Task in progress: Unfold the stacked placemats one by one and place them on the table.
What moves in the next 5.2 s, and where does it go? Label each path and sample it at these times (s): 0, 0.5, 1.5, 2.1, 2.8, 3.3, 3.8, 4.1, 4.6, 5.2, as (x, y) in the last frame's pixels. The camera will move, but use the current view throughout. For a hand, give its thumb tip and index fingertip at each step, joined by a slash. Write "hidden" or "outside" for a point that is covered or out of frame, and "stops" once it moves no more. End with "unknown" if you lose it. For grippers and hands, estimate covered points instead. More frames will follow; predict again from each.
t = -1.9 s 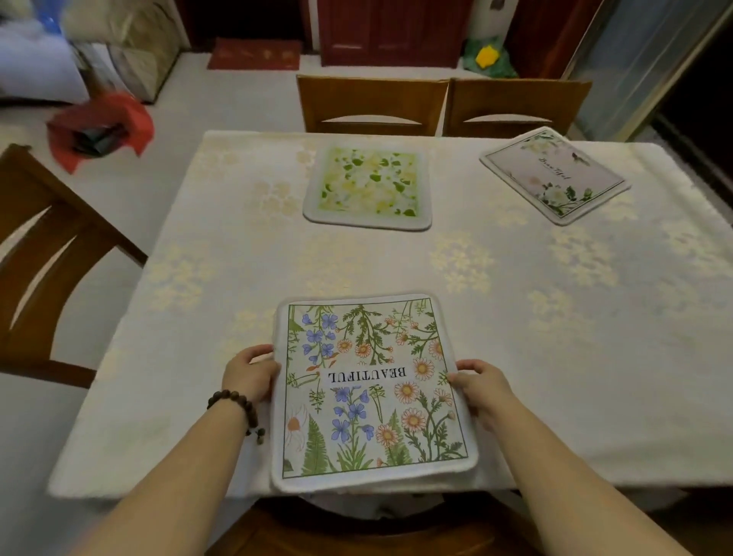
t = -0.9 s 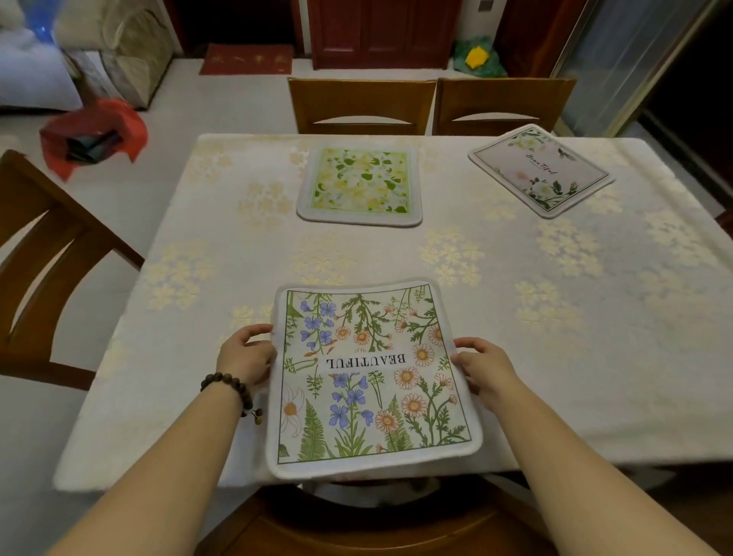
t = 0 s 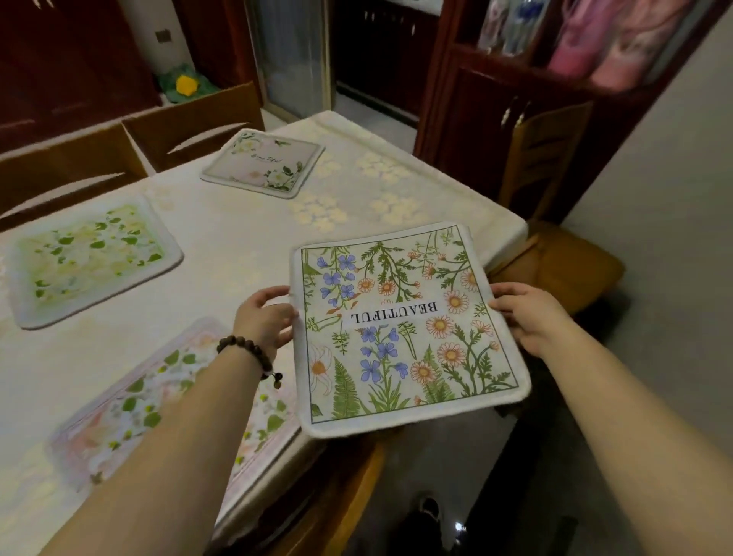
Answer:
wildflower placemat with BEAUTIFUL lettering: (401, 326) (529, 303) (429, 231) (399, 252) (394, 252) (394, 252) (394, 252) (393, 253) (370, 255) (365, 255)
left hand: (294, 315)/(291, 291) (437, 273)/(435, 256) (357, 248)/(347, 236) (339, 284)/(327, 275) (339, 277)/(324, 275) (327, 274)/(329, 284) (355, 298)/(356, 306) (362, 296)/(365, 305) (366, 301)/(378, 305) (289, 271)/(293, 281)
right hand: (490, 302)/(483, 290) (610, 300)/(602, 290) (471, 204)/(464, 198) (435, 225)/(424, 220) (428, 224)/(423, 221) (436, 198)/(433, 211) (452, 219)/(448, 231) (449, 219)/(439, 234) (402, 190)/(394, 207) (410, 217)/(401, 223)

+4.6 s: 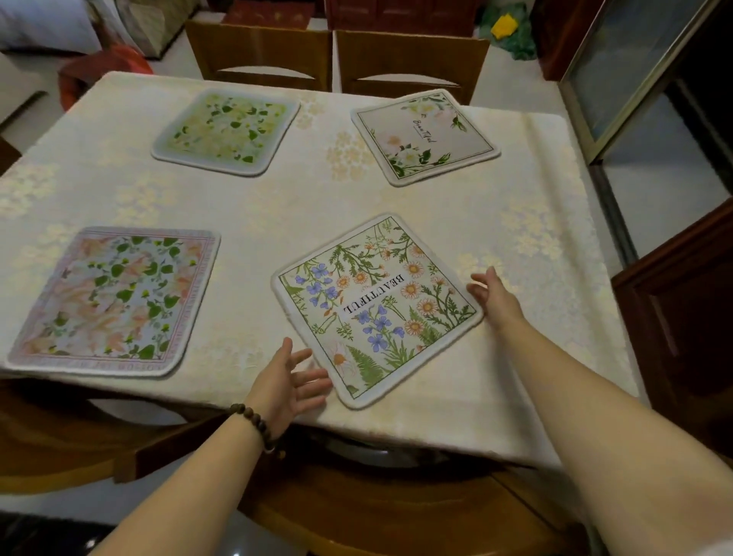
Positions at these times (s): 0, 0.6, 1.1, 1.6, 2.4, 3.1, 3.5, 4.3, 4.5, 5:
wildflower placemat with BEAUTIFUL lettering: (376, 303) (365, 298) (368, 298) (381, 297) (386, 317) (382, 315) (383, 312) (400, 327) (392, 332) (392, 332)
left hand: (292, 341)/(316, 356) (256, 249)/(272, 260) (274, 258)/(285, 273) (279, 306)/(292, 316) (330, 348)/(350, 367) (301, 253)/(314, 268) (281, 256)/(299, 274) (294, 308)/(311, 317) (295, 319)/(312, 327) (228, 332)/(239, 325)
right hand: (487, 267)/(465, 279) (447, 306)/(434, 302) (443, 325)/(431, 323) (471, 275)/(452, 286) (452, 233)/(434, 246) (465, 355)/(452, 352) (478, 331)/(463, 329) (502, 337)/(484, 337) (502, 352)/(487, 350) (431, 316)/(421, 310)

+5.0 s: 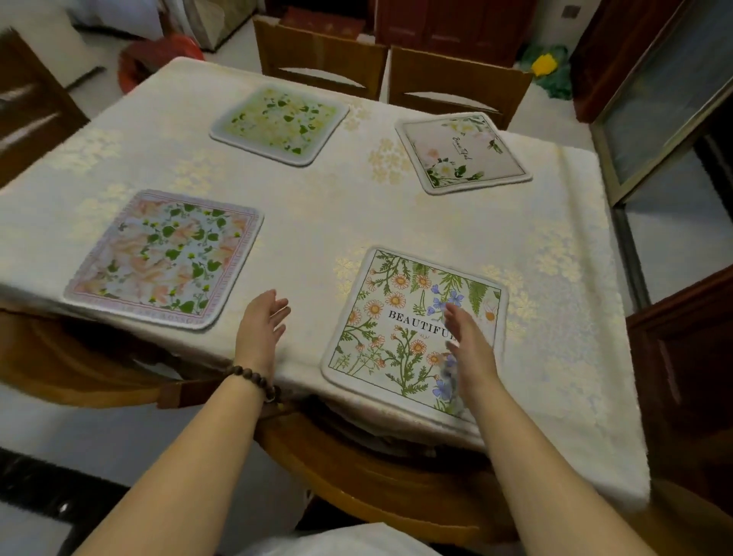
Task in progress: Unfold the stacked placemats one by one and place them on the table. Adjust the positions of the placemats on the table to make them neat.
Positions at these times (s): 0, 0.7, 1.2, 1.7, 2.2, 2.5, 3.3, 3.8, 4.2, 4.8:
pink-bordered floral placemat: (167, 256) (167, 256) (167, 256) (167, 256) (167, 256) (167, 256) (171, 250) (165, 255) (161, 255) (134, 239)
left hand: (271, 295)/(279, 292) outside outside outside (36, 201)/(56, 202) (66, 190)/(85, 193) (100, 204)/(123, 224) (89, 219)/(121, 232) (78, 216)/(100, 223) outside
right hand: (456, 307)/(445, 303) (174, 308)/(174, 305) (81, 291)/(86, 293) (100, 239)/(102, 242) (190, 219)/(186, 219) (209, 222)/(203, 221) (235, 265)/(217, 271) (223, 275)/(212, 278) (210, 249)/(211, 257) (100, 200)/(107, 206)

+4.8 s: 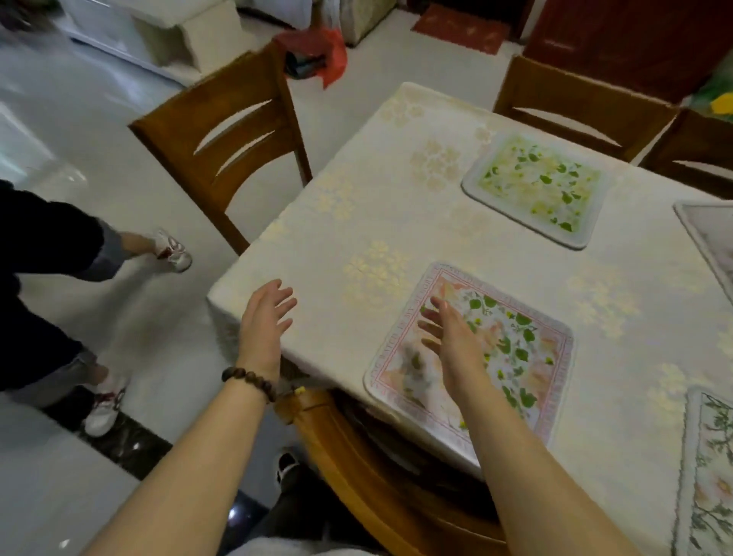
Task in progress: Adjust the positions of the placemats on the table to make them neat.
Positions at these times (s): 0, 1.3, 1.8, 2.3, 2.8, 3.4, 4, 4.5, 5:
left hand: (273, 285)/(281, 280) outside outside (62, 26)/(75, 29) outside outside outside outside outside/(620, 1)
right hand: (441, 300)/(427, 298) (66, 193)/(70, 201) (72, 79)/(76, 89) (156, 42)/(155, 49) (226, 16)/(229, 25) (338, 4)/(339, 13) (433, 10)/(432, 17) (493, 24)/(494, 30) (605, 23)/(606, 35)

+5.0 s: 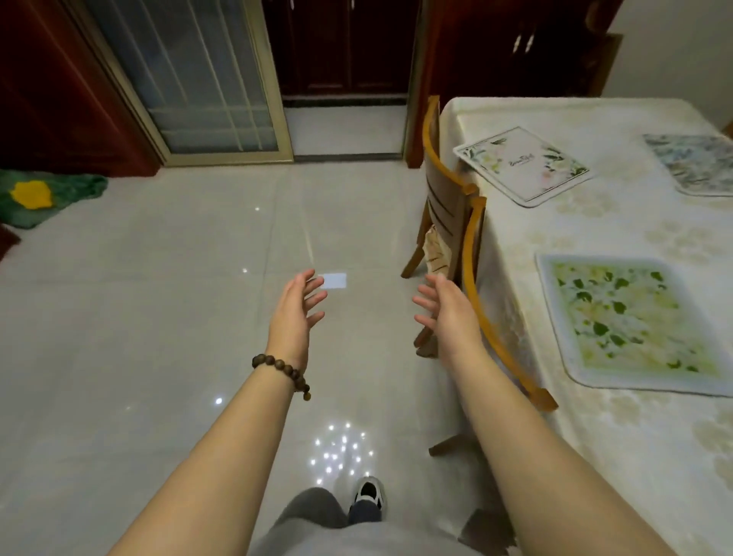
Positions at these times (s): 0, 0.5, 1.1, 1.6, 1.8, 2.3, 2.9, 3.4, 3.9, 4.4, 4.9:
green and yellow floral placemat: (630, 319) (630, 319) (630, 319) (630, 319) (618, 311) (606, 307) (587, 323) (583, 317) stops
left hand: (299, 276)/(316, 271) (460, 161)/(474, 167) (584, 180)/(593, 192) (582, 216)/(581, 233) (583, 233)/(573, 250) (567, 232)/(561, 248) (555, 237)/(548, 250) (562, 211)/(561, 227) (535, 148)/(541, 156) (410, 104)/(418, 107) (337, 93)/(345, 97)
right hand: (438, 278)/(423, 277) (569, 214)/(555, 213) (655, 315)/(645, 313) (658, 370)/(645, 369) (642, 373)/(632, 382) (640, 369)/(625, 382) (621, 384)/(605, 397) (648, 354)/(637, 364) (655, 230)/(637, 228) (522, 131)/(510, 136) (430, 102)/(424, 110)

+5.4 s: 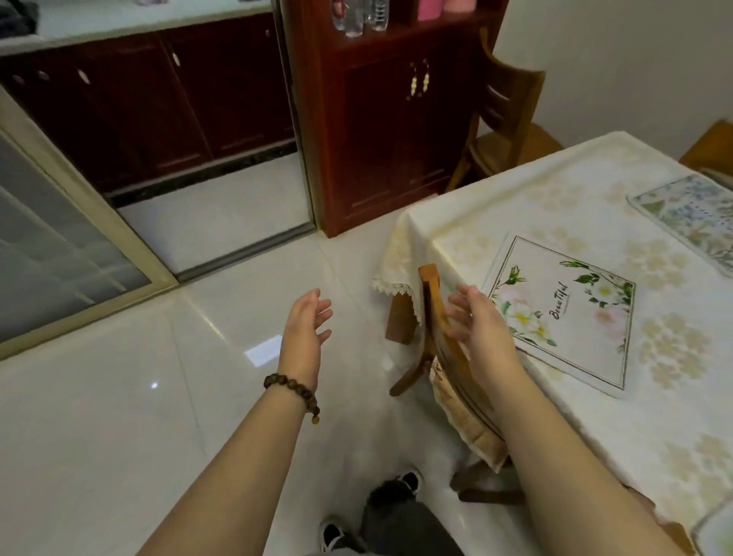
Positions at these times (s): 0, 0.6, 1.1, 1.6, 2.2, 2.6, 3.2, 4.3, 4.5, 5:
pale rose placemat with cursive Beautiful: (560, 306) (560, 306) (560, 306) (556, 304) (577, 316) (581, 311) (580, 305) (583, 292) (580, 290) (576, 301)
left hand: (313, 293)/(320, 290) (461, 193)/(467, 199) (513, 232)/(507, 245) (519, 244)/(523, 255) (558, 242)/(548, 253) (572, 234)/(558, 247) (527, 269)/(524, 293) (528, 261)/(531, 267) (531, 255)/(534, 260) (538, 243)/(529, 252)
right hand: (469, 288)/(452, 288) (614, 265)/(595, 263) (667, 347)/(648, 347) (659, 343)/(647, 349) (666, 380)/(647, 387) (656, 382)/(636, 391) (646, 364)/(628, 370) (677, 314)/(665, 318) (672, 319)/(663, 325) (645, 355)/(638, 358)

